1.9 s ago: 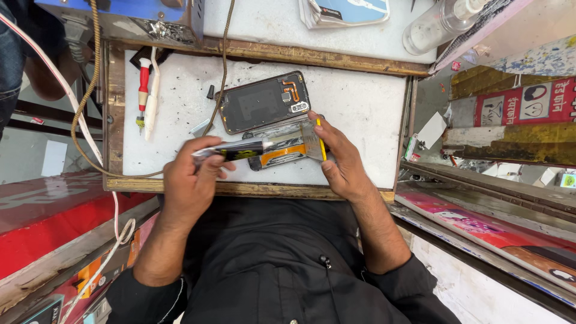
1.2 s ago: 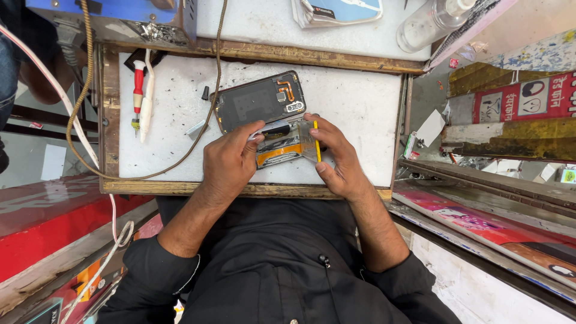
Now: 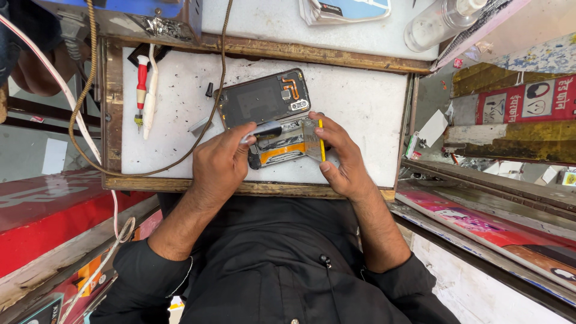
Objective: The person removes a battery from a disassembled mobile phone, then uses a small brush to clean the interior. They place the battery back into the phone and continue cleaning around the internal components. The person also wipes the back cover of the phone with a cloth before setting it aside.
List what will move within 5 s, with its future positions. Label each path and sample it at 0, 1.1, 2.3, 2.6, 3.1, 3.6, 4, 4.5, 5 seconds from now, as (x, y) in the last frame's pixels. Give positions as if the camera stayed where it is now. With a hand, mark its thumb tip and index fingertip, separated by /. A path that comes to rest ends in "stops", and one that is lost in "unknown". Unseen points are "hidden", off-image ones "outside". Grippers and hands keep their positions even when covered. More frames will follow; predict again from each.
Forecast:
black glue tube: (264, 132) (250, 140) (248, 154) (276, 143) (274, 145) (259, 150) (251, 155) (238, 156) (253, 162)
left hand: (253, 137)/(251, 123) (241, 143)/(237, 130) (239, 157)/(235, 143) (264, 148)/(262, 136) (263, 149)/(261, 137) (246, 154)/(245, 141) (237, 160)/(235, 148) (225, 163)/(224, 151) (237, 166)/(239, 154)

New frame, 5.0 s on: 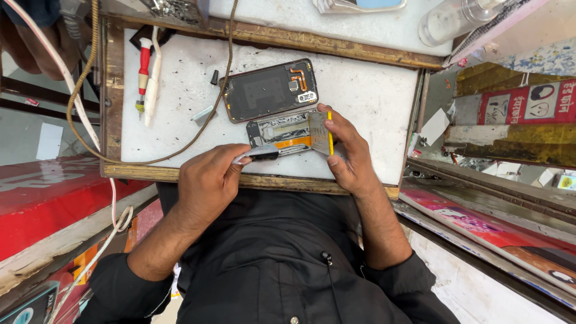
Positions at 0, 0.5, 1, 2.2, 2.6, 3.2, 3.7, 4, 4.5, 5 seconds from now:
black glue tube: (258, 154) (270, 152) (283, 147) (238, 141) (312, 171) (312, 161) (305, 163) (300, 164) (299, 164) (304, 159)
white phone battery with yellow edges: (321, 133) (321, 133) (322, 134) (335, 123) stops
small black glue cap: (214, 77) (214, 77) (214, 77) (214, 77) (214, 77) (249, 101) (281, 123) (293, 130) (296, 138) (304, 145)
left hand: (242, 158)/(245, 145) (255, 155)/(259, 143) (266, 150)/(270, 138) (222, 146)/(224, 134) (269, 172)/(282, 159) (215, 80)/(220, 65) (282, 126)/(287, 116) (289, 134)/(295, 117) (293, 136)/(298, 120) (310, 171)/(314, 131)
right hand: (330, 157)/(325, 123) (329, 158)/(325, 123) (330, 159)/(326, 124) (355, 130)/(362, 111) (299, 187)/(296, 156) (305, 171)/(302, 154) (298, 175)/(295, 156) (295, 179)/(296, 154) (294, 179)/(298, 160) (304, 178)/(297, 150)

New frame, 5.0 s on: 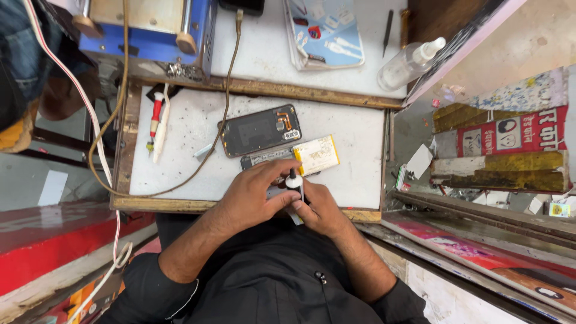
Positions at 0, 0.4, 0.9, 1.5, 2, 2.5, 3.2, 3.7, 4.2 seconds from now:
black glue tube: (293, 187) (270, 38) (277, 40) stops
small black glue cap: (292, 174) (288, 128) (282, 74) stops
left hand: (297, 195)/(299, 160) (277, 84)/(292, 65) (260, 151)/(259, 126) (296, 182)/(294, 151) (287, 182)/(279, 150) (278, 186)/(275, 154) (272, 200)/(270, 168) (283, 192)/(282, 159) (286, 198)/(283, 163)
right hand: (294, 203)/(287, 179) (321, 177)/(312, 151) (309, 182)/(299, 175) (310, 182)/(299, 177) (316, 182)/(306, 178) (316, 176)/(306, 172) (317, 181)/(308, 177) stops

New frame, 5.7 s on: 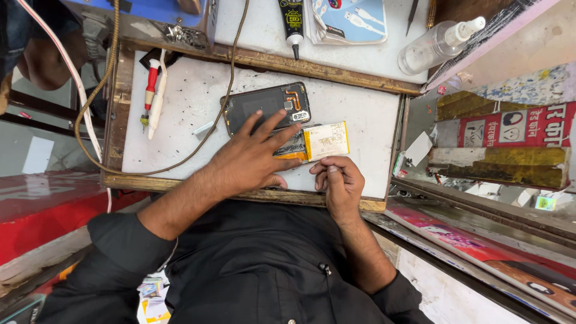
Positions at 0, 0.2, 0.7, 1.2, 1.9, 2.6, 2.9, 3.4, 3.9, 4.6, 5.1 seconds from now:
left hand: (283, 191)/(298, 164) (273, 193)/(290, 165) (226, 170)/(247, 147) (310, 229)/(307, 250) (302, 229)/(295, 248) (288, 225)/(288, 244) (310, 232)/(306, 242) (286, 243)/(314, 190) (314, 253)/(325, 240) (297, 195)/(294, 186) (345, 152)/(363, 127)
right hand: (333, 166)/(325, 162) (333, 166)/(325, 162) (333, 166)/(324, 162) (325, 170)/(307, 194) (336, 164)/(307, 196) (303, 177)/(285, 185) (333, 170)/(312, 205) (316, 193)/(293, 200) (404, 177)/(375, 213) (423, 148)/(412, 155) (380, 145)/(392, 134)

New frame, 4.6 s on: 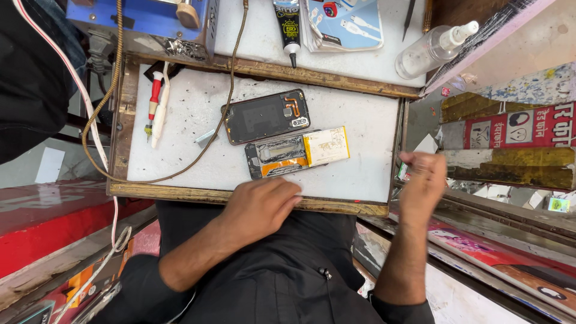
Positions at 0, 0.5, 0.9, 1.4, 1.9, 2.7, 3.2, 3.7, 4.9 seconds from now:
white phone battery with yellow edges: (327, 146) (322, 145) (322, 149) (285, 159) (283, 158) stops
left hand: (299, 201)/(296, 192) (347, 159)/(365, 134) (327, 174)/(344, 136) (272, 189)/(275, 165) (271, 186)/(273, 169) (271, 185)/(278, 164) (273, 185)/(279, 165) (269, 187)/(270, 160) (257, 202)/(263, 173)
right hand: (425, 155)/(415, 162) (382, 152)/(394, 140) (382, 151)/(392, 139) (366, 152)/(366, 148) (308, 186)/(306, 161) (316, 176)/(315, 161) (305, 184)/(303, 164) (302, 182)/(298, 163) (274, 192)/(268, 158)

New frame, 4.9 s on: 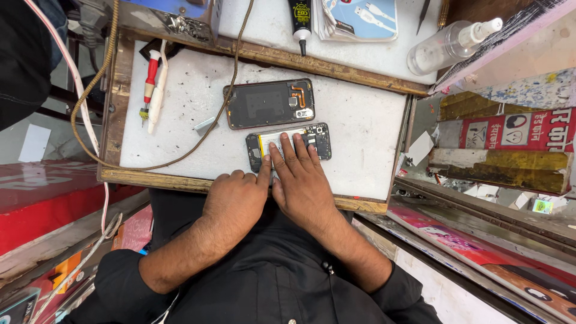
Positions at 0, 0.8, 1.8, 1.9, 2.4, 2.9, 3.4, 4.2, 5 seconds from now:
left hand: (258, 190)/(265, 160) (228, 159)/(227, 146) (259, 170)/(267, 151) (269, 169)/(271, 150) (271, 171)/(273, 153) (271, 171)/(273, 153) (272, 171)/(272, 152) (265, 170)/(270, 152) (158, 96)/(145, 81)
right hand: (276, 180)/(272, 145) (276, 179)/(262, 143) (266, 202)/(260, 183) (277, 202)/(271, 189) (318, 172)/(319, 151) (308, 176)/(318, 148) (338, 177)/(337, 161) (330, 158)/(327, 152) (329, 158)/(328, 148)

